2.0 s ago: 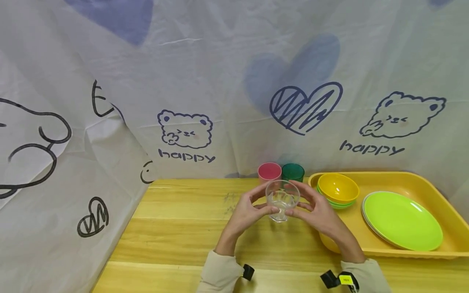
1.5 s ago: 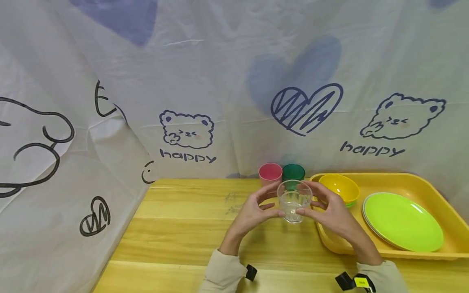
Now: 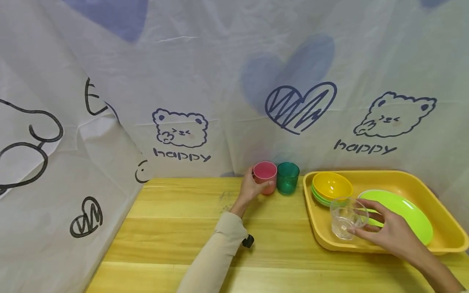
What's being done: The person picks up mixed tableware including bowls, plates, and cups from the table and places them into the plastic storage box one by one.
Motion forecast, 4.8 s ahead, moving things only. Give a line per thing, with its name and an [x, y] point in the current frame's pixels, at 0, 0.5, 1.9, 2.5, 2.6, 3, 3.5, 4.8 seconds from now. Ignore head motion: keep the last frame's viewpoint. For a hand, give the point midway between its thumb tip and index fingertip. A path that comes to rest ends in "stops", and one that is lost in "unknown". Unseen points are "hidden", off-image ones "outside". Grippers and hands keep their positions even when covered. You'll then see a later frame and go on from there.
clear plastic cup: [348, 218] [343, 220] [347, 233] stops
pink plastic cup: [265, 177] [260, 181] [255, 190] [258, 194] [259, 196] [264, 203] [269, 203] [299, 199]
left hand: [261, 173] [256, 176] [249, 183] [251, 187] [252, 189] [256, 194] [260, 195] [272, 195]
right hand: [344, 212] [341, 214] [328, 197] [305, 192] [301, 192] [287, 193] [272, 195] [297, 192]

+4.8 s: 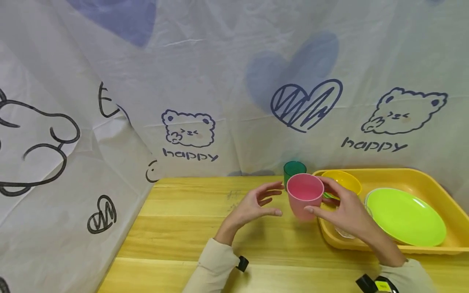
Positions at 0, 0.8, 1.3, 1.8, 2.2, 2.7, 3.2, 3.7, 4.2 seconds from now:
pink plastic cup: [305, 196] [363, 197] [374, 202] [365, 203] [361, 206] [358, 210] stops
green translucent cup: [294, 171] [294, 176] [294, 176] [288, 178] [280, 180] [268, 186] [261, 194] [256, 201] [257, 203]
left hand: [279, 192] [288, 169] [289, 169] [283, 170] [274, 173] [263, 180] [257, 186] [253, 192] [254, 194]
right hand: [303, 189] [358, 192] [367, 196] [362, 196] [358, 199] [355, 202] [357, 196] [344, 188] [319, 192]

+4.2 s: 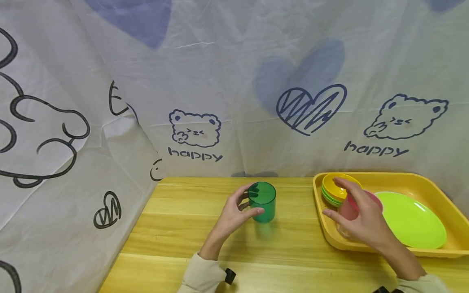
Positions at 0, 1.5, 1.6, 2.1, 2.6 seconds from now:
green translucent cup: [262, 202] [275, 213] [276, 213] [295, 208] hidden
left hand: [258, 194] [267, 204] stops
right hand: [322, 193] [275, 202] [276, 202] [295, 199] unknown

